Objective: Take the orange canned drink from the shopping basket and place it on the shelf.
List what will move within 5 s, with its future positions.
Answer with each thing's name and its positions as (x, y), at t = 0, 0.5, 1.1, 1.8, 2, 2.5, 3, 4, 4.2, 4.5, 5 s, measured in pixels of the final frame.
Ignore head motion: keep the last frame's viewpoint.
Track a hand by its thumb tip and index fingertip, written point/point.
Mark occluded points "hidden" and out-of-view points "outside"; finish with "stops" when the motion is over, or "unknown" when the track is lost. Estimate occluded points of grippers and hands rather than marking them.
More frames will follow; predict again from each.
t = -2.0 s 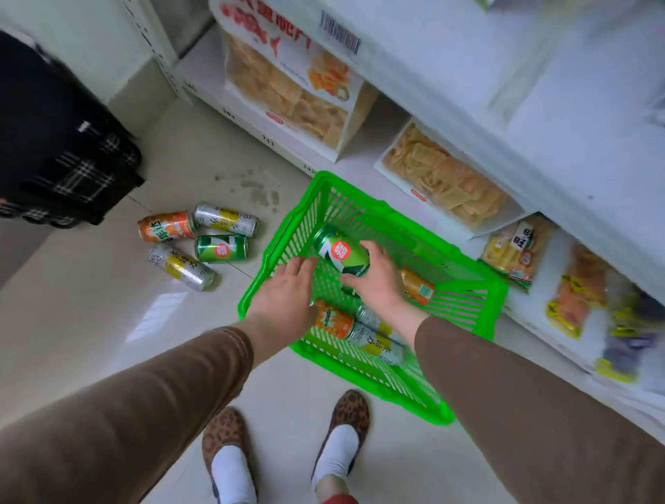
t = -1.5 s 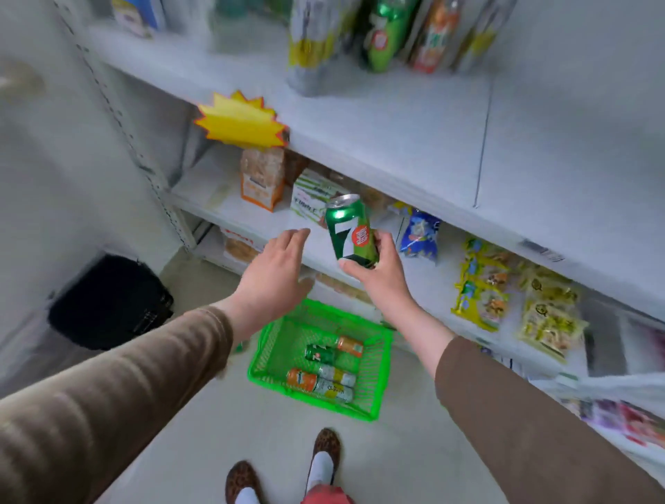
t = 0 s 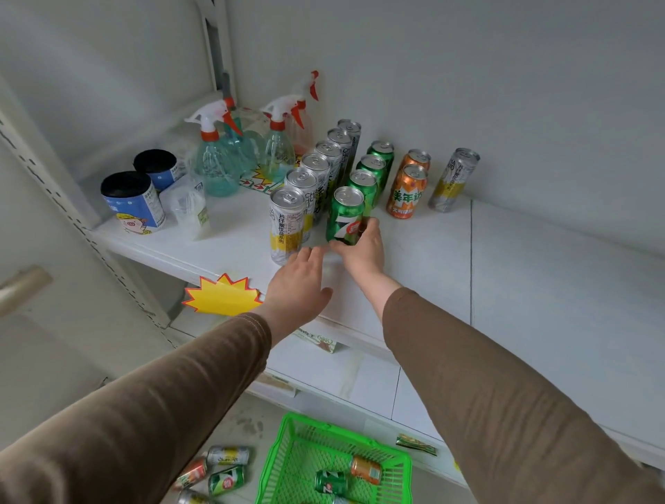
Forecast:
green 7-Up can: (331, 482) (331, 482) (331, 482) (325, 482) (325, 479) (313, 442) (336, 348) (334, 258) (331, 259) (331, 247) (334, 238)
left hand: (330, 285)/(321, 248) (316, 349)/(308, 299) outside/(276, 490) outside/(297, 474) outside/(294, 473) (288, 481)/(276, 437) (290, 409)/(272, 345) (300, 307)/(291, 255) stops
right hand: (331, 241)/(359, 226) (342, 331)/(358, 292) outside/(331, 472) (326, 495)/(331, 467) (327, 495)/(330, 469) (302, 469)/(316, 438) (311, 378)/(339, 340) (313, 287)/(354, 259) (318, 293)/(346, 269) (305, 271)/(343, 249) (312, 258)/(347, 246)

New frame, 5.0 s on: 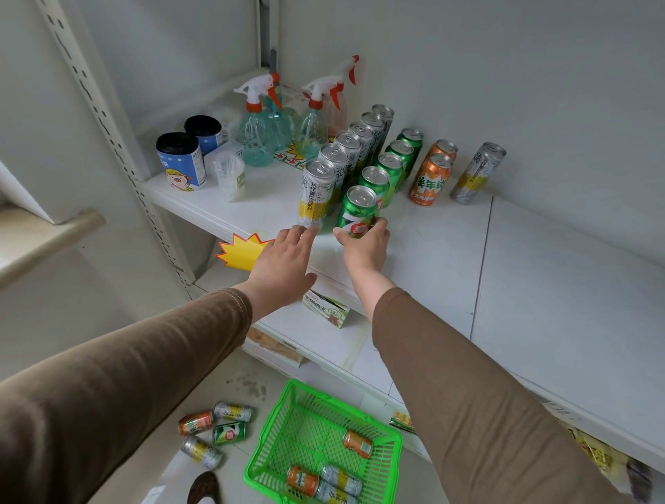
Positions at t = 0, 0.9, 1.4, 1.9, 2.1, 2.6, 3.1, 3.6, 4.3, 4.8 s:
orange Mirinda can: (303, 479) (303, 479) (303, 479) (298, 475) (297, 476) (309, 433) (353, 379) (452, 283) (431, 205) (423, 200)
left hand: (316, 271)/(314, 222) (282, 394)/(281, 346) (284, 470)/(280, 430) (289, 472)/(286, 442) (287, 470)/(285, 439) (286, 455)/(281, 420) (328, 414)/(321, 349) (422, 318)/(412, 261) (425, 264)/(406, 222) (418, 255)/(400, 216)
right hand: (335, 229)/(368, 222) (314, 380)/(322, 350) (318, 458)/(320, 434) (301, 482)/(303, 462) (299, 488)/(302, 465) (301, 445)/(313, 427) (331, 393)/(364, 353) (426, 284)/(447, 265) (414, 218)/(447, 192) (405, 222)/(431, 195)

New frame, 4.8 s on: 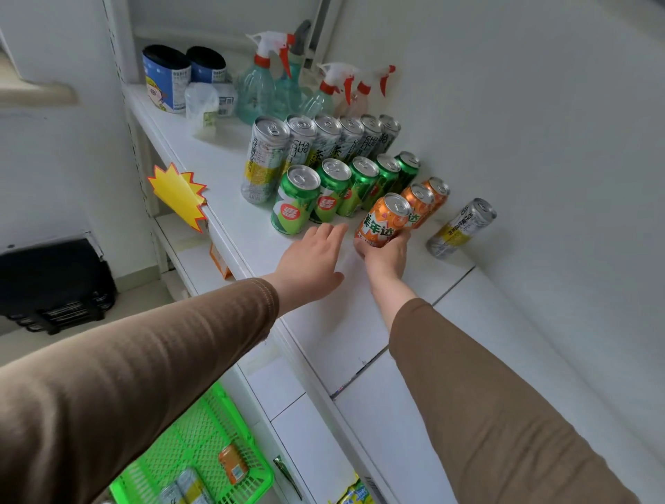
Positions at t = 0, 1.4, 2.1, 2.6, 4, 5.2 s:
silver and yellow tea can: (194, 488) (194, 488) (194, 488) (193, 486) (206, 277) (442, 244)
left hand: (342, 272)/(342, 222) (119, 379)/(157, 322) (147, 469)/(171, 430) (165, 461)/(187, 431) (128, 291)/(155, 249) (378, 283)/(395, 246)
right hand: (356, 239)/(400, 227) (147, 389)/(192, 352) (182, 490)/(206, 464) (189, 498)/(205, 479) (180, 302)/(234, 290) (445, 241)/(471, 217)

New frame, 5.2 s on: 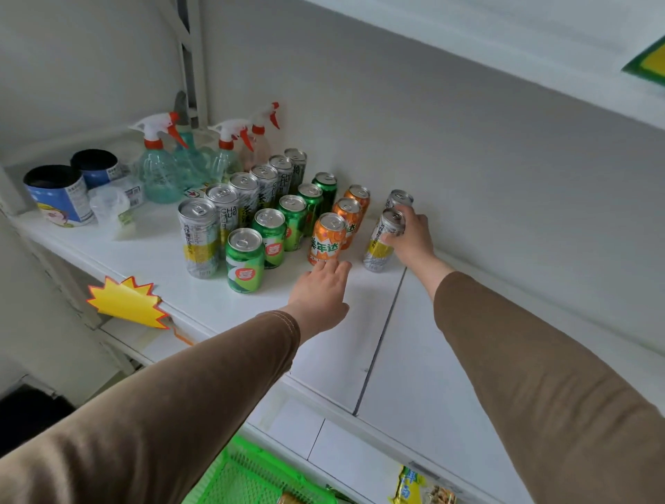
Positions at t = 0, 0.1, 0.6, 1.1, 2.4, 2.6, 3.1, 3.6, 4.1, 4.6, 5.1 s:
silver and yellow tea can: outside outside outside outside outside outside outside outside (315, 392) (369, 285) (374, 259)
left hand: (347, 299)/(347, 261) (347, 297)/(348, 259) (345, 301)/(346, 261) (315, 316)/(315, 267) outside outside outside outside/(198, 460) (268, 410)/(273, 337) (330, 324)/(323, 274) (336, 307)/(332, 262)
right hand: (384, 237)/(395, 208) (385, 234)/(393, 206) (392, 235)/(392, 203) (355, 282)/(377, 240) outside outside outside (243, 503)/(282, 471) (315, 336)/(355, 330) (349, 254)/(390, 252) (351, 288)/(371, 278)

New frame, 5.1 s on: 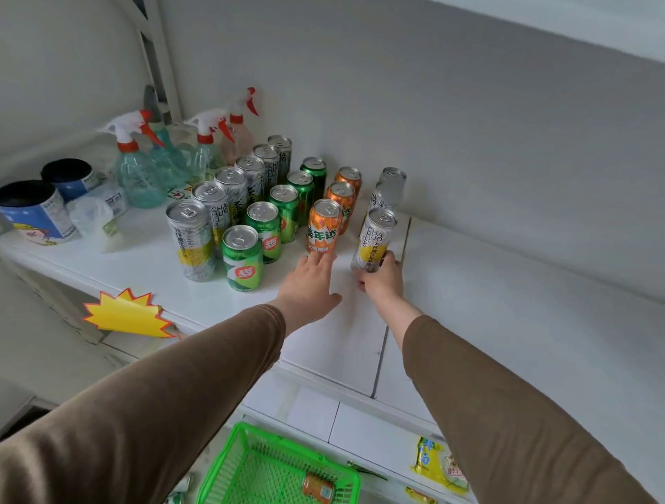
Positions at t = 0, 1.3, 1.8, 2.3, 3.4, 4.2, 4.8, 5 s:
orange Mirinda can: (318, 487) (318, 487) (318, 487) (318, 487) outside (276, 376) (307, 257) (305, 252)
left hand: (341, 294)/(332, 250) (271, 383)/(266, 328) outside/(222, 472) outside/(262, 490) outside/(245, 487) (226, 431)/(222, 351) (272, 339)/(260, 285) (272, 333)/(260, 280)
right hand: (353, 273)/(372, 260) (295, 371)/(321, 328) outside/(265, 475) outside/(308, 495) outside/(279, 499) (251, 390)/(282, 355) (289, 272)/(321, 254) (287, 265)/(320, 250)

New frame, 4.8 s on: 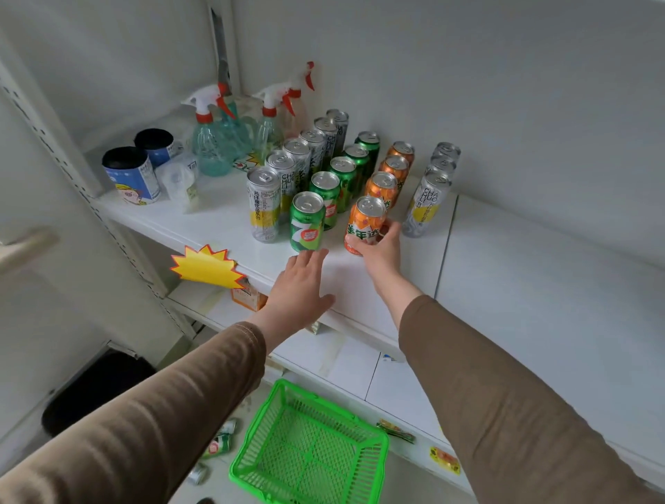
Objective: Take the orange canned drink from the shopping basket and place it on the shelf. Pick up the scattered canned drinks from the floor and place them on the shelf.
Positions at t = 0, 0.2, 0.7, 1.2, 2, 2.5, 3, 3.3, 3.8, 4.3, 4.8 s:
silver and yellow tea can: (196, 474) (196, 474) (196, 474) (196, 474) (196, 474) (181, 465) (177, 465) (176, 406) (160, 306) (375, 262) (413, 233)
left hand: (334, 294)/(324, 246) (333, 290)/(323, 242) (314, 301)/(305, 254) (172, 367)/(168, 311) (136, 470)/(139, 432) (157, 488)/(158, 456) (143, 495)/(143, 462) (138, 454)/(137, 418) (120, 369)/(119, 308) (331, 319)/(328, 259) (380, 285)/(374, 232)
right hand: (346, 237)/(375, 223) (344, 232)/(374, 219) (340, 238)/(383, 223) (205, 337)/(239, 297) (172, 460)/(186, 429) (183, 477)/(192, 462) (168, 482)/(184, 464) (156, 423)/(177, 410) (120, 329)/(164, 305) (348, 269)/(378, 259) (395, 236)/(420, 229)

